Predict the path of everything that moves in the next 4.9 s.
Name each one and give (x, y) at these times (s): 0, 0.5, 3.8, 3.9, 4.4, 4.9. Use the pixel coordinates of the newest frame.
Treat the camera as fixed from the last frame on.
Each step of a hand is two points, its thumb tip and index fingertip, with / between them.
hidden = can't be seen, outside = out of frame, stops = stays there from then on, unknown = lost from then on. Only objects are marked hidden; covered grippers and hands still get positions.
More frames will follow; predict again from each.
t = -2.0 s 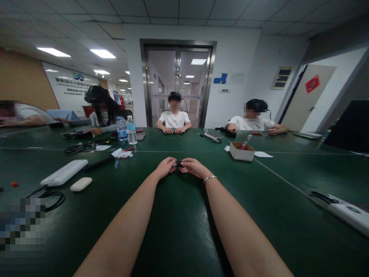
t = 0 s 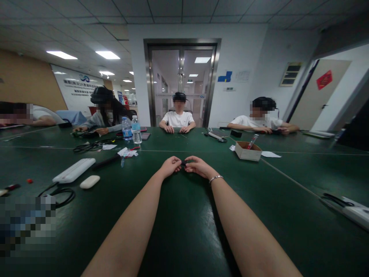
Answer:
left hand: (181, 162)/(181, 162) (180, 157)/(181, 165) (133, 172)/(131, 159) (153, 172)/(152, 161) (184, 164)/(186, 163) (183, 164)/(183, 163)
right hand: (186, 165)/(186, 160) (186, 165)/(186, 160) (183, 168)/(183, 162) (183, 169)/(184, 163) (182, 168)/(183, 167) (187, 164)/(185, 161)

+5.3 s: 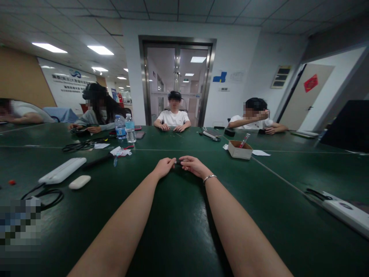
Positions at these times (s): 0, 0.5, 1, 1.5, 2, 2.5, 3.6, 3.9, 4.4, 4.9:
left hand: (176, 158)/(174, 167) (175, 157)/(173, 166) (174, 157)/(173, 167) (176, 160)/(175, 164) (177, 163)/(176, 160) (175, 158)/(173, 166) (175, 157)/(173, 167) (175, 159)/(175, 164) stops

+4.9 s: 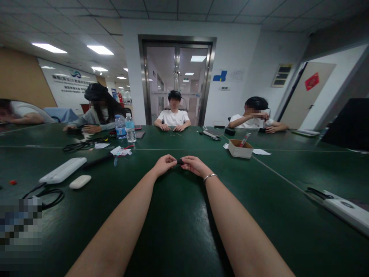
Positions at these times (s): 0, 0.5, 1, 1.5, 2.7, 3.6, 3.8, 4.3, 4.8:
left hand: (178, 163)/(175, 161) (177, 165)/(175, 162) (177, 161)/(176, 165) (175, 158)/(172, 168) (178, 160)/(175, 158) (177, 162)/(176, 159) (177, 162)/(176, 160) (176, 161)/(176, 164) (176, 158)/(174, 167)

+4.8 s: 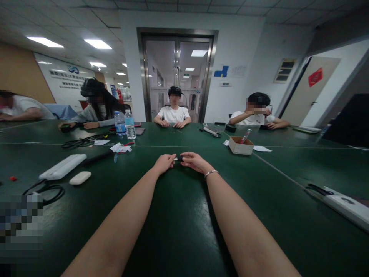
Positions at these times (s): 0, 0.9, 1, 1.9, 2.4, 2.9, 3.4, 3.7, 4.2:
left hand: (176, 155)/(174, 164) (177, 156)/(177, 155) stops

